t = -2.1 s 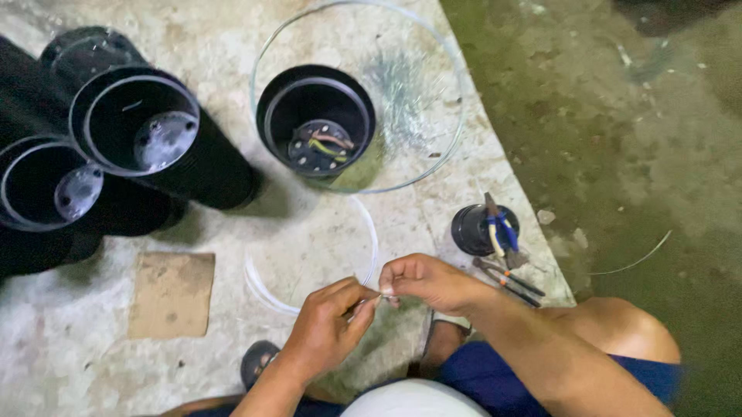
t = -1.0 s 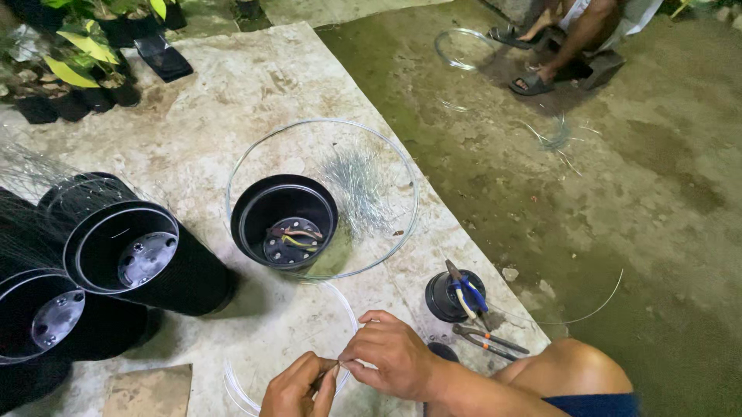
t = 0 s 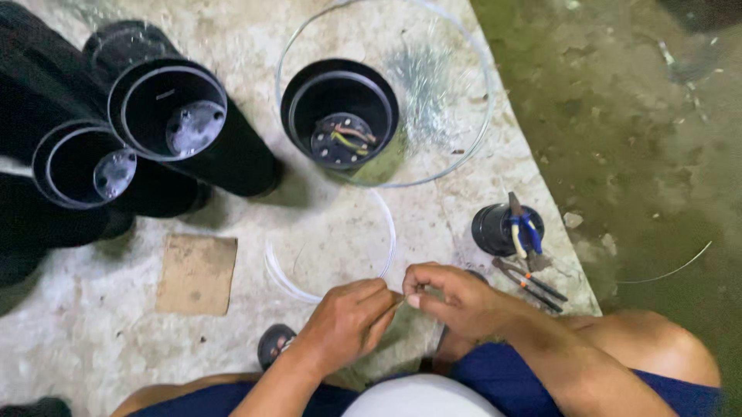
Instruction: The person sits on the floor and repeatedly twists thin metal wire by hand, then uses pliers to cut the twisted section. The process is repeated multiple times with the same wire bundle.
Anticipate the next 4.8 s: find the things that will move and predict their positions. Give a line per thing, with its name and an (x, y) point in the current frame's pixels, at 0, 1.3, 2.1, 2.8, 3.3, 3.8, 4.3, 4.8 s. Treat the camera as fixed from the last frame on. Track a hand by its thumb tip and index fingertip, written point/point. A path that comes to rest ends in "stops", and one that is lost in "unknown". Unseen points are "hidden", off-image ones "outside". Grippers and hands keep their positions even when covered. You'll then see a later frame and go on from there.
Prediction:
blue and cream handled pliers: (521, 227) (521, 227) (495, 216) (499, 218) (481, 197) (387, 270) (383, 274) (386, 276)
twisted thin wire bundle: (401, 297) (370, 192) (375, 210) (408, 189) (387, 196) (366, 204) (369, 207) (373, 209)
left hand: (394, 311)/(390, 307) (397, 287)/(385, 257) (370, 266)/(369, 259) (362, 264)/(361, 252) (351, 262)/(350, 250) (342, 263)/(339, 255) (345, 267)/(342, 268) (347, 268)/(345, 269)
right hand: (412, 304)/(413, 303) (410, 261)/(408, 260) (480, 226)/(515, 211) (493, 239)/(513, 223) (478, 208)/(493, 210) (391, 291)/(387, 283) (389, 289)/(387, 271) (389, 288)/(387, 272)

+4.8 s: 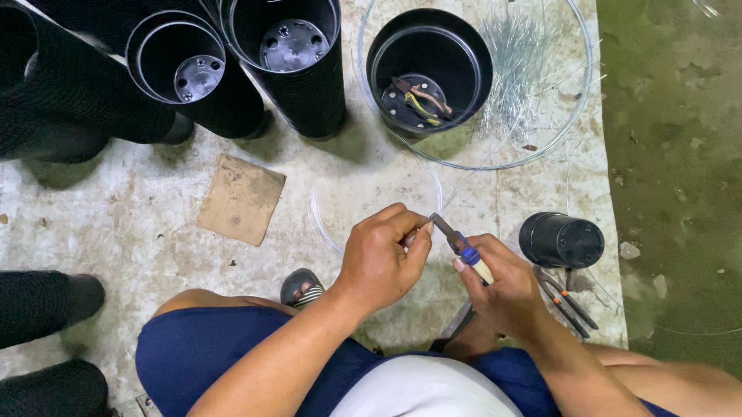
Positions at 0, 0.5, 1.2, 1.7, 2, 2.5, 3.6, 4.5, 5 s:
blue and cream handled pliers: (465, 250) (465, 250) (470, 255) (468, 256) (467, 257) (470, 262) (481, 256) (471, 278) (469, 282)
twisted thin wire bundle: (475, 176) (480, 175) (500, 176) (507, 162) (515, 155) (516, 158) (496, 128) (523, 182) (534, 186)
left hand: (428, 231)/(425, 231) (430, 232)/(430, 232) (434, 232)/(440, 239) (431, 230)/(442, 240) (430, 231)/(442, 241) (433, 238)/(444, 247) (433, 229)/(437, 217) (427, 243)/(443, 225) (430, 247)/(440, 232)
right hand: (457, 264)/(460, 247) (454, 271)/(446, 259) (457, 267)/(456, 256) (455, 274)/(446, 262) (454, 269)/(452, 256) (456, 271)/(453, 258) (483, 278)/(464, 276) (489, 290)/(462, 298) (487, 293)/(469, 306)

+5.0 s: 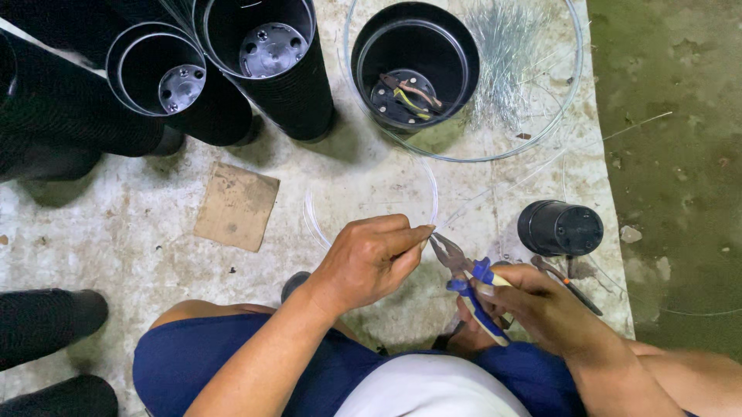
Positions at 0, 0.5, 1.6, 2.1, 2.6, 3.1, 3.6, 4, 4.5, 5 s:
blue and cream handled pliers: (467, 279) (518, 220) (483, 241) (462, 271) (468, 274) (469, 278) (469, 256) (574, 192) (570, 213) (567, 236)
twisted thin wire bundle: (522, 180) (517, 148) (476, 147) (480, 177) (482, 180) (481, 184) (464, 181) (467, 181) (483, 176) (490, 198)
left hand: (421, 246)/(430, 231) (430, 231)/(445, 239) (427, 228)/(431, 215) (426, 233)/(434, 216) (428, 239)/(437, 221) (426, 245)/(438, 225) (424, 230)/(433, 213) (430, 225)/(441, 224) (426, 225)/(439, 228) (438, 231)/(441, 227)
right hand: (485, 289)/(467, 303) (482, 244)/(496, 249) (480, 257)/(462, 260) (479, 285)/(461, 294) (482, 287)/(464, 306) (480, 285)/(468, 316) (482, 270)/(464, 277) (564, 203)/(595, 193) (554, 226)/(595, 214) (447, 224)/(436, 222)

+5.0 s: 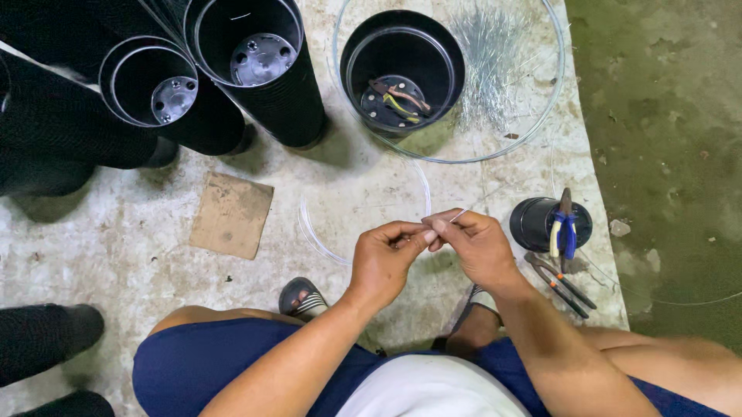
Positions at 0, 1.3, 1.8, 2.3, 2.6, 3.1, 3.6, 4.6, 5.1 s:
twisted thin wire bundle: (480, 199) (450, 173) (439, 176) (372, 186) (389, 169) (387, 176) (389, 199) (381, 211) (456, 153)
left hand: (431, 233)/(434, 229) (441, 253)/(441, 257) (437, 252)/(441, 240) (419, 229)/(427, 232) (421, 225)/(433, 225) (416, 221)/(427, 228) (314, 148)/(331, 147) (258, 145)/(273, 150) (418, 203)/(423, 202)
right hand: (440, 226)/(429, 225) (455, 252)/(448, 211) (449, 261)/(449, 220) (440, 262)/(445, 249) (442, 264)/(448, 248) (444, 264)/(446, 251) (478, 261)/(479, 247) (503, 261)/(497, 250) (527, 235)/(519, 221)

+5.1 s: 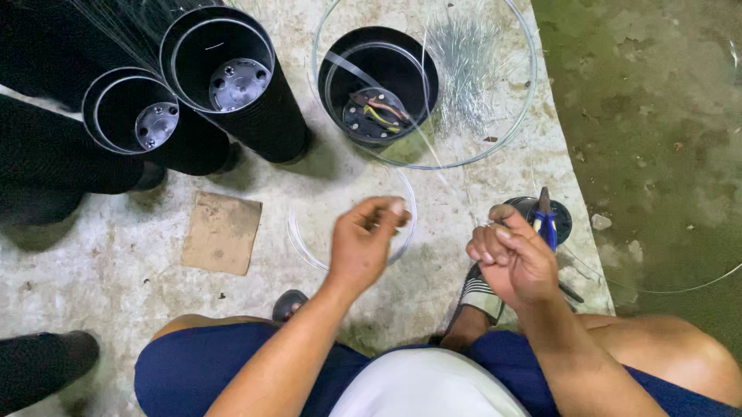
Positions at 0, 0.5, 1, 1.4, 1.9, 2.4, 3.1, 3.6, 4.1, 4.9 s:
twisted thin wire bundle: (431, 156) (406, 175) (443, 189) (509, 100) (476, 114) hidden hidden hidden hidden hidden
left hand: (397, 207)/(403, 206) (434, 237)/(437, 238) (434, 261)/(430, 255) (435, 268)/(428, 247) (394, 239)/(381, 208) (377, 226)/(360, 196) (383, 236)/(369, 207) (381, 240)/(367, 211) (380, 241)/(368, 212) (393, 250)/(383, 228)
right hand: (504, 231)/(495, 218) (449, 250)/(438, 226) (435, 246)/(432, 244) (494, 153)/(492, 159) (465, 151)/(472, 154) (414, 239)/(422, 247) (420, 234)/(427, 239) (413, 235)/(425, 242) (426, 235)/(431, 248) (424, 227)/(430, 240)

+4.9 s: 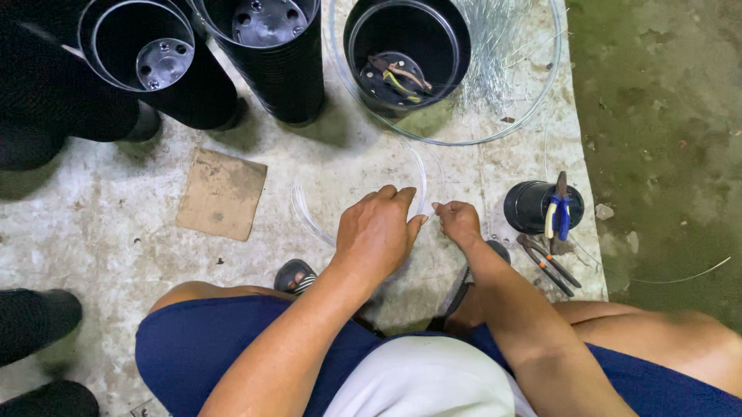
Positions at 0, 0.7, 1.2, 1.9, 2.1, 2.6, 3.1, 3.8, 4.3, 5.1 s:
thin wire strands: (428, 217) (427, 222) (425, 224) (445, 219) (456, 211) (431, 248) (371, 241) (409, 202) (430, 190) (430, 187)
left hand: (420, 221)/(410, 198) (421, 228)/(412, 205) (421, 232)/(411, 210) (460, 247)/(439, 243) (415, 195)/(412, 190) (318, 151)/(327, 138) (365, 159)/(374, 155) (409, 188)/(414, 186) (423, 196)/(428, 196) (420, 199)/(426, 200)
right hand: (433, 204)/(438, 218) (437, 202)/(433, 206) (439, 203)/(434, 206) (495, 175)/(489, 167) (522, 176)/(519, 163) (531, 182)/(528, 174) (431, 239)/(420, 236) (433, 225)/(428, 198) (447, 202)/(450, 166) (445, 206)/(444, 176)

